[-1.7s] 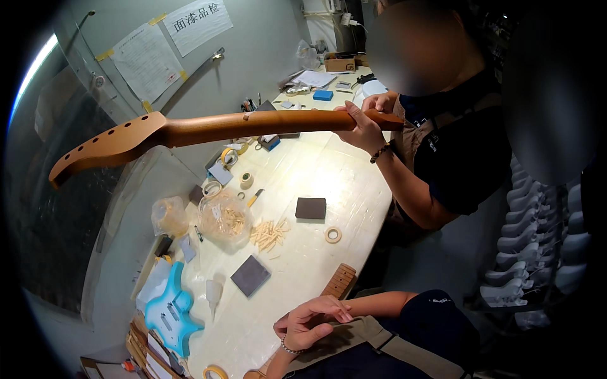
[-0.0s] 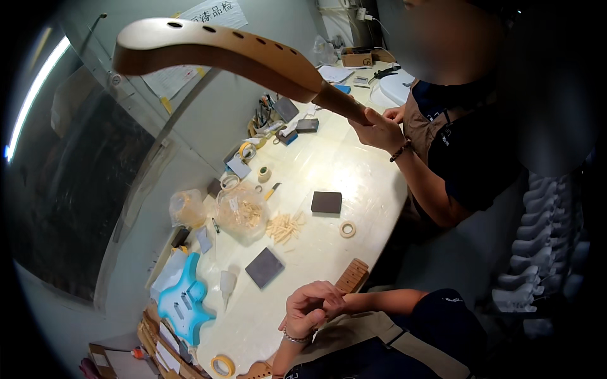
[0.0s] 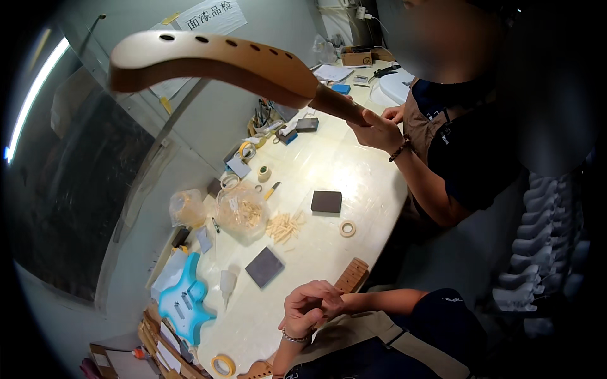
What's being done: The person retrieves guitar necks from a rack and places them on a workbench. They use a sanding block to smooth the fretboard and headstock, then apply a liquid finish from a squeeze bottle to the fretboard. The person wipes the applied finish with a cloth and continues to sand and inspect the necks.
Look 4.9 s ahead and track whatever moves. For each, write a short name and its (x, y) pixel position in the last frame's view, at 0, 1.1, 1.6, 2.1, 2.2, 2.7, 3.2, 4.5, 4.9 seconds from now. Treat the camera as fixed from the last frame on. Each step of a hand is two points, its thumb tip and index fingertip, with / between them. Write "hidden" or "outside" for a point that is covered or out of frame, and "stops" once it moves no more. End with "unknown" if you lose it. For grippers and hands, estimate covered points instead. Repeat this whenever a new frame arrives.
wooden guitar neck with white tape marks: (322, 99) (303, 217) (270, 294) (258, 320) (258, 325) (253, 335) (242, 358) (196, 314) (171, 350)
left hand: (319, 313)/(325, 295) (238, 265)/(255, 258) (208, 363)/(215, 356) outside/(197, 371) outside/(204, 378) outside/(200, 376) outside/(200, 364) (221, 354)/(197, 308) (224, 320)/(210, 331)
right hand: (300, 299)/(300, 310) (368, 255)/(359, 268) (380, 205)/(358, 207) (361, 228)/(343, 254) (356, 232)/(348, 264) (356, 241)/(363, 277) (366, 241)/(355, 257) (336, 244)/(330, 257) (293, 307)/(289, 315)

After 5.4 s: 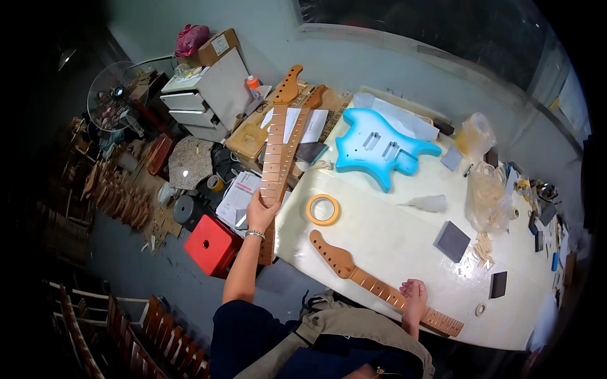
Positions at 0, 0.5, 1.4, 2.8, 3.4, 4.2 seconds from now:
wooden guitar neck with white tape marks: (274, 161) (276, 140) (277, 145) (293, 125) (294, 120) hidden
left hand: (277, 203)/(266, 191) (277, 178)/(267, 166) (276, 174)/(268, 167) (278, 164)/(269, 152) (285, 162)/(267, 148) (392, 345)/(408, 342)
right hand: (416, 281)/(408, 281) (395, 278)/(389, 278) (392, 287)/(386, 287) (390, 286)/(385, 287) (382, 288)/(377, 290) (361, 375)/(364, 370)

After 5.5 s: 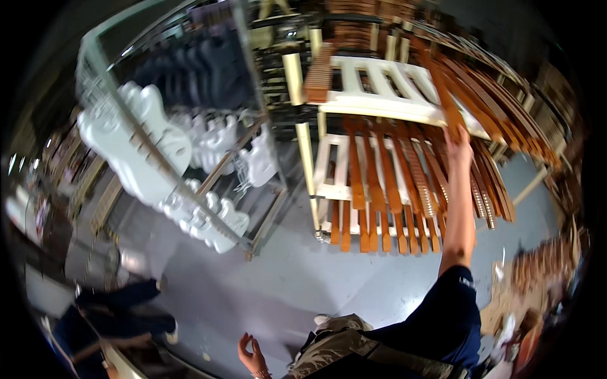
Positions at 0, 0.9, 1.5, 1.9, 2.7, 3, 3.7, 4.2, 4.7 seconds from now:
right hand: (461, 126)/(459, 125) outside outside outside outside outside outside outside outside

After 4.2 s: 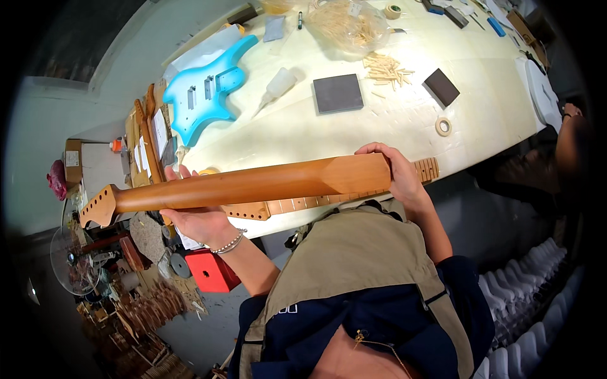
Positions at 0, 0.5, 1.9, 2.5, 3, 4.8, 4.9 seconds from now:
brown fretted guitar neck: (247, 186) (262, 184) (245, 170) (243, 180) (323, 157) (326, 151) (329, 149)
flat grey sanding sponge: (338, 94) (338, 94) (338, 94) (338, 94) (338, 94) (289, 163) (293, 162)
left hand: (158, 210)/(162, 177) (155, 213)/(161, 194) (124, 261)/(115, 201) (186, 204)/(190, 167) (264, 172)/(273, 168) (254, 152)/(238, 141) (254, 152)/(238, 141)
right hand: (382, 141)/(358, 151) (378, 143)/(361, 167) (378, 136)/(364, 141) (383, 124)/(374, 134) (418, 114)/(423, 119) (309, 178)/(291, 166) (311, 177)/(293, 166)

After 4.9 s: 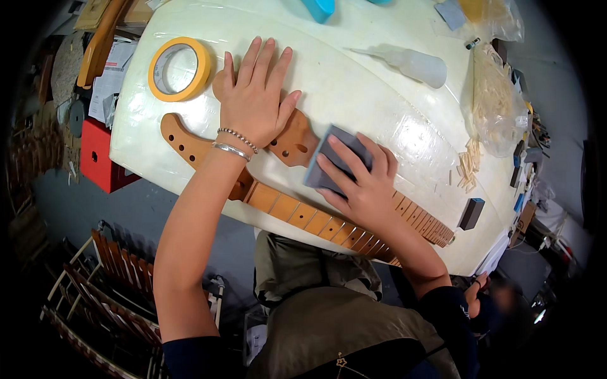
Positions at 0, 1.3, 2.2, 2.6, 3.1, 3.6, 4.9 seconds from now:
orange-brown fretted guitar neck: (303, 216) (303, 216) (303, 216) (303, 216) (352, 226) hidden (304, 203)
brown fretted guitar neck: (396, 200) (327, 160) (329, 151) (367, 170) stops
flat grey sanding sponge: (339, 161) (354, 166) (347, 177) (299, 214) (272, 189) (280, 197) (459, 132)
left hand: (295, 89)/(290, 50) (295, 87)/(288, 52) (296, 85)/(290, 50) (236, 121)/(216, 85) (240, 124)/(220, 87) unknown
right hand: (335, 193)/(332, 164) (342, 192)/(340, 161) (341, 200)/(339, 175) (295, 234)/(289, 207) (278, 216)/(272, 187) (279, 221)/(274, 190) (461, 180)/(484, 180)

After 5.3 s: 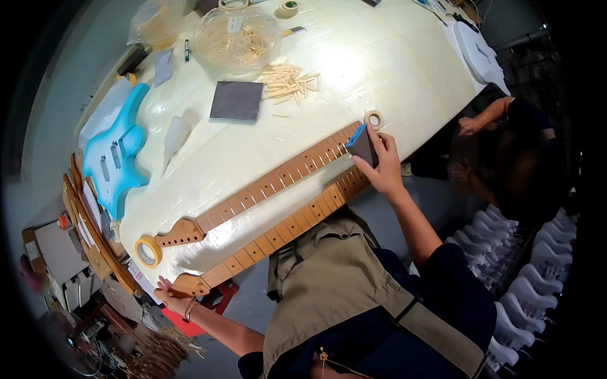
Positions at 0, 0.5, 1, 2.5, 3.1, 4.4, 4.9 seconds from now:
orange-brown fretted guitar neck: (270, 242) (257, 275) (237, 327) (279, 236) (254, 245) (263, 218) (263, 218)
brown fretted guitar neck: (261, 189) (261, 189) (261, 189) (261, 189) (261, 189) (246, 187) (242, 216)
dark sanding block with blue core: (361, 146) (364, 173) (260, 306) (238, 286) (301, 229) (302, 187) (323, 155)
left hand: (160, 286)/(156, 285) (123, 337)/(134, 332) (140, 367)/(152, 358) (151, 318)/(144, 318) (149, 316)/(141, 313) (170, 242)/(159, 229) (133, 266)/(108, 254)
right hand: (357, 155)/(371, 123) (357, 179)/(367, 161) (256, 314)/(248, 302) (241, 293)/(234, 274) (298, 243)/(303, 219) (296, 198)/(302, 176) (315, 160)/(328, 135)

